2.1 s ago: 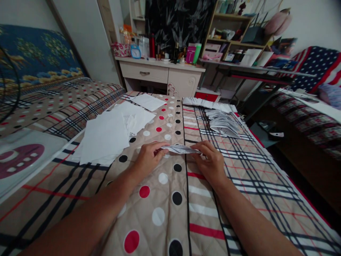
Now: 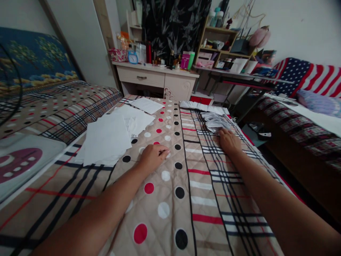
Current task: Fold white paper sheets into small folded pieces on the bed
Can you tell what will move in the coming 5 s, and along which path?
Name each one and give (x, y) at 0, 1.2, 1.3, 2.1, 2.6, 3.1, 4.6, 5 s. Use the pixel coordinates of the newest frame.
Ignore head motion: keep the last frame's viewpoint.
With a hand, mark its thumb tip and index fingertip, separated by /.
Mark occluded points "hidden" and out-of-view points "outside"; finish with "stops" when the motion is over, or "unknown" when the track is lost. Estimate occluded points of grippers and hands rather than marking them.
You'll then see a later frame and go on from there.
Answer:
white paper sheet with printed table: (107, 139) (107, 139) (107, 139) (107, 139) (107, 139) hidden (127, 119) (179, 138)
left hand: (169, 151)/(170, 152) (128, 152)/(128, 139) (128, 150)/(127, 141) (144, 148)/(141, 149) unknown
right hand: (221, 135)/(219, 135) (213, 141)/(214, 141) (213, 141)/(214, 141) (213, 141)/(213, 141) (215, 141)/(213, 141) (215, 141)/(213, 142) (214, 141)/(213, 140) (214, 132)/(194, 133)

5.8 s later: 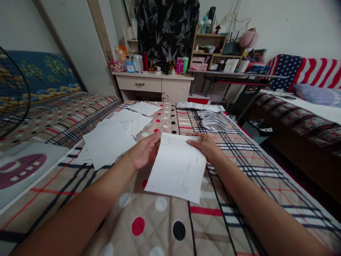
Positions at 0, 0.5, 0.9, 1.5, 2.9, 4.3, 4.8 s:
white paper sheet with printed table: (177, 167) (173, 176) (170, 174) (173, 180) (172, 177) (171, 182) (172, 182)
left hand: (163, 133)/(167, 136) (169, 149)/(165, 145) (167, 147)/(162, 143) (161, 154)/(160, 153) (160, 152)/(159, 145) (150, 152)/(156, 153) (151, 152)/(156, 154)
right hand: (185, 142)/(186, 136) (183, 151)/(182, 140) (180, 150)/(180, 138) (187, 152)/(180, 153) (181, 149)/(182, 149) (190, 152)/(179, 154) (189, 151)/(182, 153)

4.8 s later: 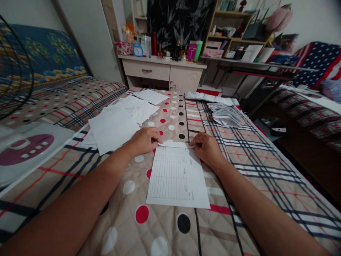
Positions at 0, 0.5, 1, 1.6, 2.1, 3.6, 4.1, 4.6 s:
left hand: (157, 142)/(162, 144) (158, 143)/(160, 145) (169, 143)/(166, 142) (170, 143)/(171, 140) (171, 153)/(174, 139) (169, 148)/(174, 143) (171, 147)/(172, 141) (173, 146)/(174, 143)
right hand: (197, 145)/(189, 146) (189, 145)/(191, 147) (189, 142)/(192, 143) (185, 144)/(185, 146) (186, 144)/(186, 148) (185, 147)/(184, 142) (185, 147)/(184, 143) (183, 147)/(182, 145)

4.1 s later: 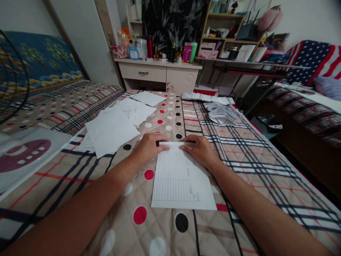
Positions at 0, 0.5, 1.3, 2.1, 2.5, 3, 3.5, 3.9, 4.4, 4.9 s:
white paper sheet with printed table: (181, 176) (177, 177) (180, 180) (179, 175) (176, 176) (177, 175) (180, 180) (180, 183) (177, 183) (177, 180)
left hand: (168, 148)/(169, 142) (170, 147)/(171, 143) (171, 147)/(171, 144) (170, 144)/(170, 141) (170, 142)/(169, 142) (168, 140)/(167, 141) (172, 143)/(170, 144) (173, 148)/(171, 148) (173, 148)/(171, 147) (170, 145)/(170, 144)
right hand: (182, 147)/(181, 143) (180, 147)/(179, 144) (179, 148)/(176, 146) (189, 146)/(182, 143) (187, 145)/(182, 143) (180, 146)/(182, 137) (178, 146)/(179, 141) (177, 148)/(177, 147) (178, 146)/(178, 148) (181, 144)/(181, 147)

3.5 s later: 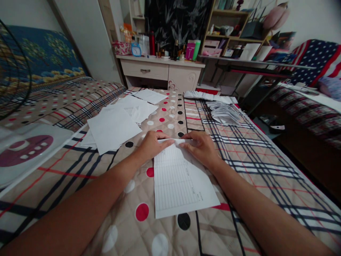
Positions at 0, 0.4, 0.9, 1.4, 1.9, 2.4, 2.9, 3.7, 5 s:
white paper sheet with printed table: (182, 178) (182, 182) (180, 181) (179, 178) (179, 169) (181, 170) (181, 171) stops
left hand: (174, 141)/(172, 142) (175, 147)/(174, 146) (176, 146)/(174, 145) (172, 143)/(172, 143) (166, 137)/(164, 139) (164, 139)/(170, 132) (161, 147)/(179, 146) (171, 147)/(166, 149) (168, 149)/(169, 152)
right hand: (181, 144)/(182, 140) (180, 146)/(179, 145) (181, 144)/(180, 146) (184, 143)/(183, 146) (191, 138)/(193, 142) (192, 139)/(195, 141) (191, 139)/(194, 141) (185, 146)/(185, 144) (181, 142)/(182, 142)

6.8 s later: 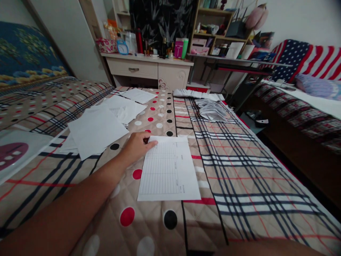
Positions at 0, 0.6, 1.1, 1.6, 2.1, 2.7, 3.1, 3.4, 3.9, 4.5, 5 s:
white paper sheet with printed table: (168, 168) (163, 127) (166, 138) (167, 157) (165, 162) (169, 163) (177, 151) (175, 157) (177, 140) (174, 143) (166, 135)
left hand: (157, 142)/(151, 145) (147, 129)/(142, 126) (146, 126)/(144, 131) (154, 131)/(153, 134) (153, 131)/(152, 130) (151, 136)/(154, 127) (161, 145)/(172, 139) (163, 160)/(171, 156) (165, 146)/(159, 153) (164, 150)/(160, 145) (151, 127)/(151, 132)

